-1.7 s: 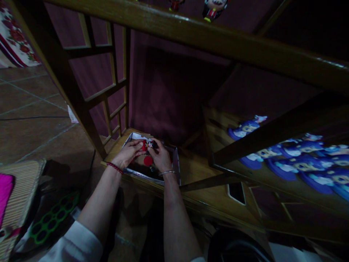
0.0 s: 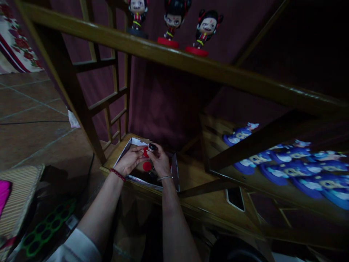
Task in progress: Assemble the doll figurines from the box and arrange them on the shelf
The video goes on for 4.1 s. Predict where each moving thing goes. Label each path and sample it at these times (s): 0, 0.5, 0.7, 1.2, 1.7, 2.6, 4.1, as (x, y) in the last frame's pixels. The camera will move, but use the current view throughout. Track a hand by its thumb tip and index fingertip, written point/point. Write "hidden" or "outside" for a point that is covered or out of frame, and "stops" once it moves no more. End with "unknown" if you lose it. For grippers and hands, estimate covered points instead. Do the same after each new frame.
white-faced doll figurine with red base: (150, 149) (152, 157) (153, 156) (152, 165) (151, 182) hidden outside
left hand: (145, 152)/(149, 148) (147, 158)/(149, 154) (149, 161)/(149, 157) (144, 170)/(146, 165) (141, 187)/(146, 177) unknown
right hand: (149, 152)/(151, 144) (150, 160)/(151, 151) (150, 164)/(151, 153) (144, 179)/(151, 163) (139, 204)/(151, 175) unknown

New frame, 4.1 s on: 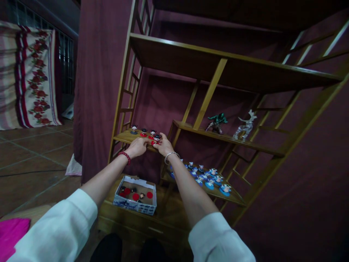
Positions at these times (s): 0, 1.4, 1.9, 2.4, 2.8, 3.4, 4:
left hand: (145, 145)/(152, 143) (158, 145)/(158, 143) (158, 145)/(158, 142) (140, 136)/(141, 136) (138, 134)/(132, 128) stops
right hand: (153, 145)/(158, 133) (159, 140)/(168, 130) (158, 139)/(168, 130) (158, 140)/(168, 131) (160, 140)/(169, 132) stops

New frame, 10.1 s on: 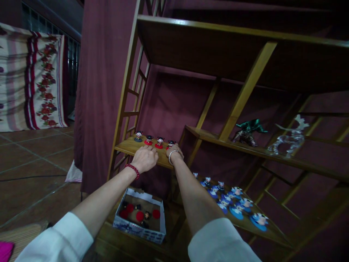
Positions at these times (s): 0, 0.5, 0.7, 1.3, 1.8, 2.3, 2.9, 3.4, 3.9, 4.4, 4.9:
left hand: (157, 153)/(155, 155) (157, 153)/(155, 154) (157, 153)/(155, 154) (157, 154)/(155, 154) (157, 156)/(155, 156) (144, 150)/(143, 149) (145, 146)/(143, 143) (146, 145)/(143, 142) (146, 144)/(143, 142) (143, 144)/(140, 144) (151, 149)/(150, 145)

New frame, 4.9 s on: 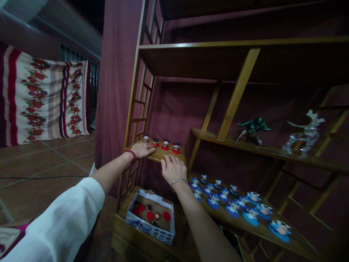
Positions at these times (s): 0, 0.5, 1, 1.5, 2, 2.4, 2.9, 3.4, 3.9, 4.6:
left hand: (156, 149)/(156, 147) (157, 149)/(157, 148) (156, 149)/(156, 150) (156, 148)/(156, 149) (156, 148)/(156, 150) (155, 148)/(156, 149) (155, 149)/(155, 149) (152, 148)/(150, 150) (149, 157)/(150, 153) (144, 206)/(146, 199)
right hand: (163, 160)/(164, 156) (163, 160)/(164, 157) (157, 142)/(156, 135) (154, 143)/(153, 137) (155, 141)/(154, 139) (154, 141)/(154, 139) (157, 142)/(155, 137) (154, 147)/(148, 143) (153, 195)/(146, 192) (152, 218)/(149, 217)

